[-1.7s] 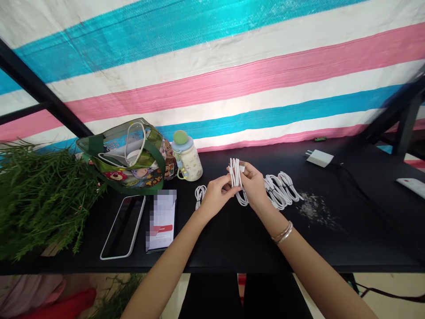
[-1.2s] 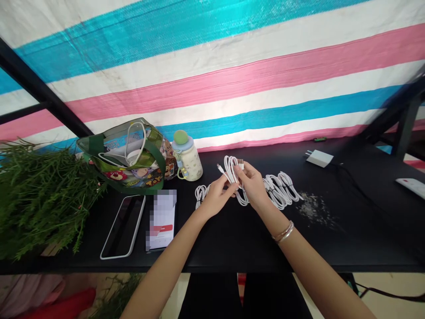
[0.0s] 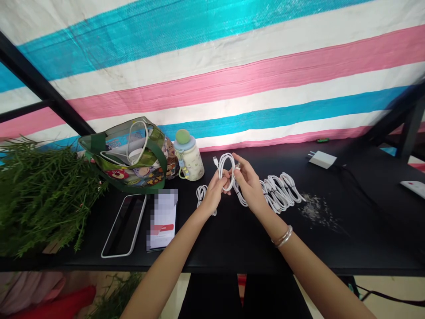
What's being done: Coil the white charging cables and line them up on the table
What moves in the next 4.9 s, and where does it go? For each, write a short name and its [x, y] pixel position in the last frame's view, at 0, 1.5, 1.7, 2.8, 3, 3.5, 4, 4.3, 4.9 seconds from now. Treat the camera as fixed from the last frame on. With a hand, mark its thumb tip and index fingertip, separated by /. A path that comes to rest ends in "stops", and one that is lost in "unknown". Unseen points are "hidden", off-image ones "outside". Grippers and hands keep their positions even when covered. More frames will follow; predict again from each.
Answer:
white charging cable: [226, 172] [241, 182] [244, 183] [245, 184] [246, 182] [225, 168] [228, 169] [236, 173] [244, 181]
left hand: [228, 176]/[227, 179] [241, 186]/[245, 186] [242, 186]/[247, 181] [241, 186]/[245, 181] [236, 183]/[241, 178] [216, 168]/[220, 165] [218, 170]/[222, 165] [224, 173]/[229, 170] [234, 177]/[234, 167]
right hand: [231, 169]/[229, 155] [242, 163]/[234, 163] [245, 163]/[235, 163] [249, 159]/[245, 166] [252, 159]/[247, 164] [234, 172]/[229, 173] [223, 189]/[221, 191] [229, 173]/[232, 176] [232, 169]/[236, 172]

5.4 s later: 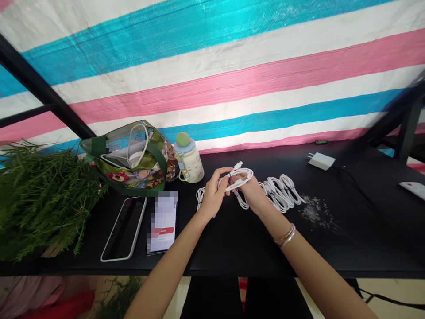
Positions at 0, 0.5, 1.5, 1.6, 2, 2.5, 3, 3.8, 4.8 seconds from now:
white charging cable: [238, 178] [227, 172] [226, 172] [225, 172] [223, 172] [225, 173] [229, 182] stops
black twist tie: [229, 176] [216, 172] [219, 177] [219, 177] [220, 179] hidden hidden hidden [229, 178]
left hand: [228, 175]/[233, 171] [218, 172]/[222, 167] [218, 176]/[220, 169] [217, 175]/[219, 169] [213, 175]/[218, 169] [217, 177]/[224, 170] [224, 180]/[230, 180] [232, 187]/[233, 177] [229, 186]/[231, 178]
right hand: [226, 175]/[233, 180] [223, 180]/[227, 174] [223, 179]/[232, 177] [223, 179]/[234, 177] [222, 184]/[224, 183] [223, 181]/[220, 186] [226, 176]/[224, 178] [229, 175]/[228, 178] [229, 180]/[229, 178]

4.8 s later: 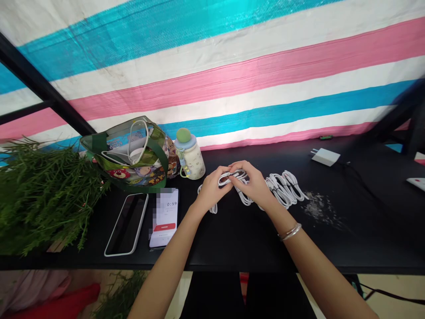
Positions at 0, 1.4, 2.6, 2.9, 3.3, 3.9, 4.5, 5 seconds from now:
right hand: [231, 176]/[230, 174] [234, 173]/[224, 179] [233, 176]/[230, 179] [233, 175]/[231, 178] [232, 172]/[230, 176] [229, 174]/[224, 176] [231, 174]/[226, 173] [235, 167]/[236, 162]

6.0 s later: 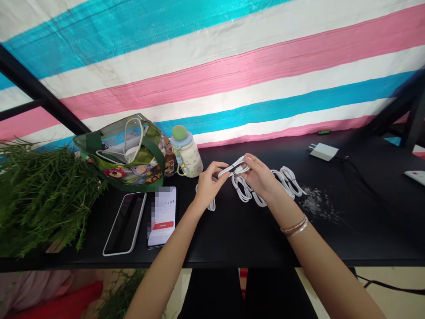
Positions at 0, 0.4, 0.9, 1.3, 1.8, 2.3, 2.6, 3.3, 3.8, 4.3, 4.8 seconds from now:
white charging cable: [232, 167] [229, 165] [230, 180] [228, 187] [232, 191] stops
white charging cable: [212, 205] [212, 205] [212, 205] [212, 205] [212, 205] [215, 194] [223, 181] [219, 173] [229, 164] stops
black twist tie: [232, 168] [227, 166] [230, 180] [228, 186] [228, 188] [228, 188] hidden hidden hidden hidden hidden
left hand: [227, 173]/[228, 168] [221, 167]/[223, 170] [217, 168]/[225, 170] [214, 177]/[223, 176] [210, 178]/[219, 178] [219, 178]/[227, 175] [220, 168]/[226, 168] [213, 163]/[214, 157] [222, 171]/[225, 169] [221, 172]/[226, 171] [223, 173]/[229, 175]
right hand: [241, 157]/[244, 157] [241, 157]/[238, 156] [232, 164]/[230, 164] [228, 171]/[222, 175] [232, 170]/[224, 174] [234, 168]/[226, 171] [229, 168]/[222, 170] [220, 178]/[220, 168] [228, 169]/[230, 159] [227, 172]/[227, 161] [227, 172]/[229, 163]

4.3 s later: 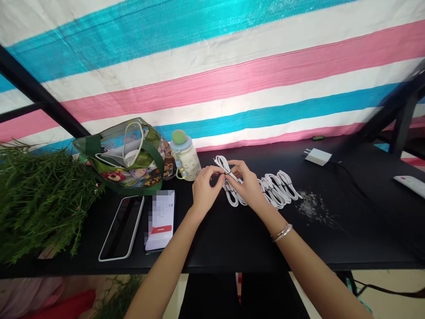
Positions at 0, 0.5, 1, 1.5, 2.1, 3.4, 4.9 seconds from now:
white charging cable: [226, 170] [226, 170] [226, 169] [224, 170] [224, 170] [225, 170] [221, 181]
black twist tie: [227, 174] [228, 174] [228, 172] [226, 173] [226, 174] [226, 172] [204, 174]
left hand: [220, 176]/[224, 175] [222, 177]/[227, 179] [225, 175]/[226, 179] [223, 174]/[226, 180] [228, 176]/[228, 181] [221, 175]/[224, 177] [209, 169]/[209, 169]
right hand: [225, 176]/[225, 165] [226, 176]/[227, 167] [225, 175]/[230, 168] [224, 174]/[227, 170] [227, 172]/[230, 176] [226, 170]/[231, 171] [223, 176]/[224, 177]

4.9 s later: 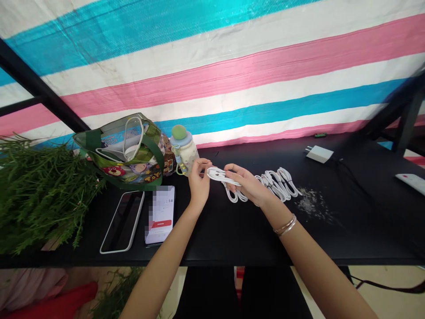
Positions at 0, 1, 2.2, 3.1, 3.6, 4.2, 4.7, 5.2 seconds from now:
white charging cable: [221, 176] [240, 161] [226, 167] [221, 169] [220, 168] [220, 168] [219, 167] [212, 167]
left hand: [210, 164]/[209, 164] [212, 176]/[213, 174] [225, 161]/[222, 167] [219, 163]/[225, 162] [220, 164]/[223, 160] [219, 164]/[222, 162] [216, 160]/[218, 164] [208, 154]/[211, 159]
right hand: [223, 171]/[224, 173] [240, 155]/[245, 162] [225, 166]/[231, 167] [220, 175]/[222, 169] [223, 174]/[220, 171] [225, 170]/[216, 169] [233, 163]/[226, 164] [237, 160]/[232, 165]

